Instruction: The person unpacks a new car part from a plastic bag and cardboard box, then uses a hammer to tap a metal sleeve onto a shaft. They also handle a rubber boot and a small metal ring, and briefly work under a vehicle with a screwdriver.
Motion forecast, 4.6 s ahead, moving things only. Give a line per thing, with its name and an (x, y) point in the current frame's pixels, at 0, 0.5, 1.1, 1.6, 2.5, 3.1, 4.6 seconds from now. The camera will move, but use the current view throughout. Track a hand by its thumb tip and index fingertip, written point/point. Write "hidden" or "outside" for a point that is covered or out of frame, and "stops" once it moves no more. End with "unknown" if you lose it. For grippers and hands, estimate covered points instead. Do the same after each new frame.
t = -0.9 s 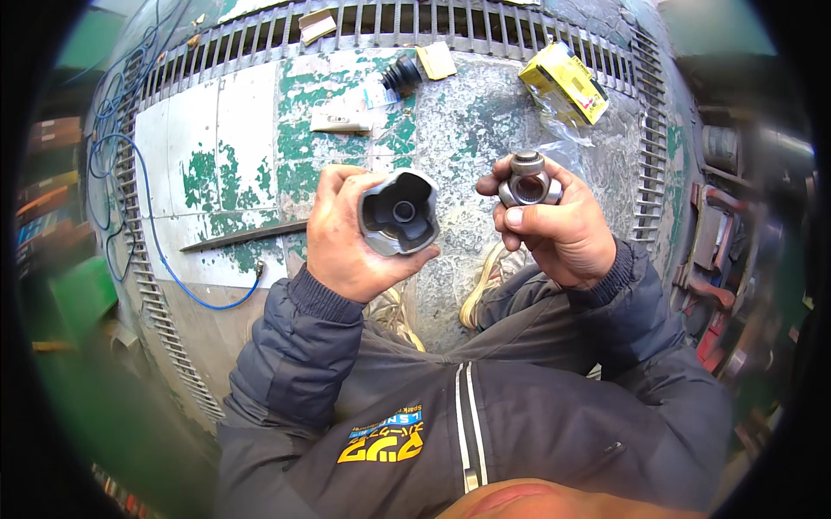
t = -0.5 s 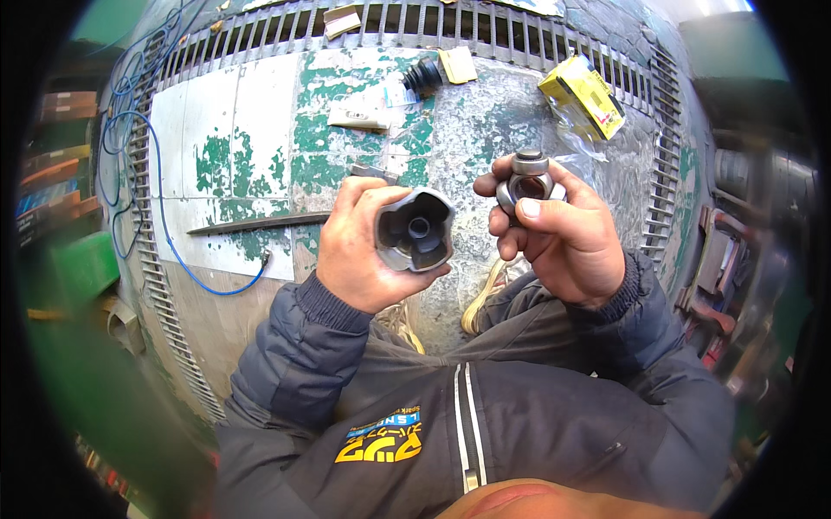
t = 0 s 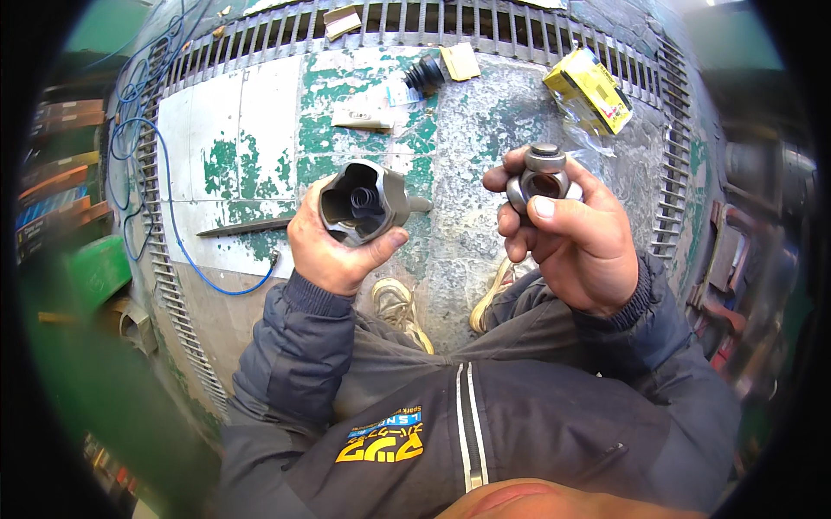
CV joint housing with long steel shaft: (370, 204) (449, 165) (467, 163) stops
metal tripod bearing with three rollers: (544, 183) (596, 184) (631, 182) (612, 164) (546, 141) (534, 147) hidden
left hand: (405, 234)/(356, 181) (422, 159)/(407, 140) (424, 151)/(429, 156) (423, 152)/(433, 169) (370, 205)/(384, 170) (398, 173)/(394, 168) (412, 184)/(406, 159)
right hand: (537, 197)/(510, 156) (587, 203)/(557, 157) (643, 206)/(616, 155) (633, 189)/(605, 140) (548, 163)/(524, 119) (537, 163)/(515, 127) unknown

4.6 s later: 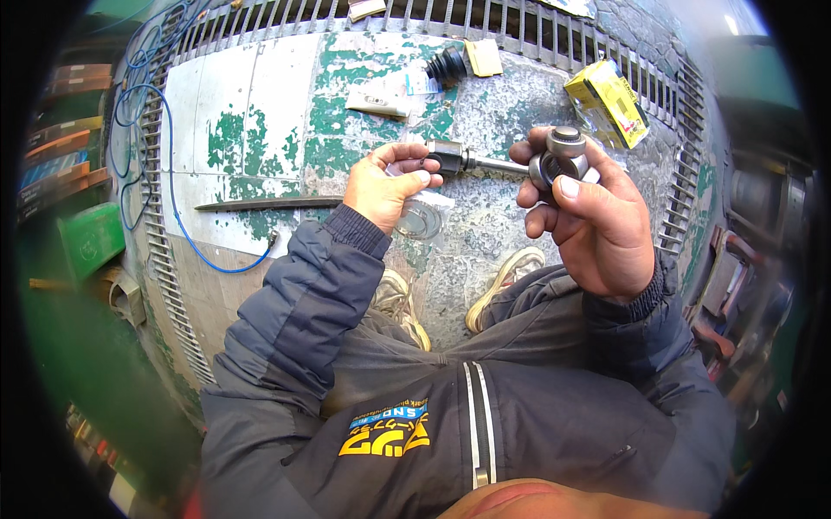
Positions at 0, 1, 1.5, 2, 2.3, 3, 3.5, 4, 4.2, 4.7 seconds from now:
metal tripod bearing with three rollers: hidden (442, 206) (425, 220) (425, 220) (425, 220) (425, 220) (425, 220) (425, 220) hidden hidden
left hand: (427, 176)/(424, 150) (413, 194)/(417, 188) (354, 128)/(401, 145) (226, 229)/(250, 216) (249, 246)/(249, 221) (315, 266)/(307, 225) (351, 265)/(356, 234) (568, 303)/(562, 228) (763, 268)/(753, 155) outside

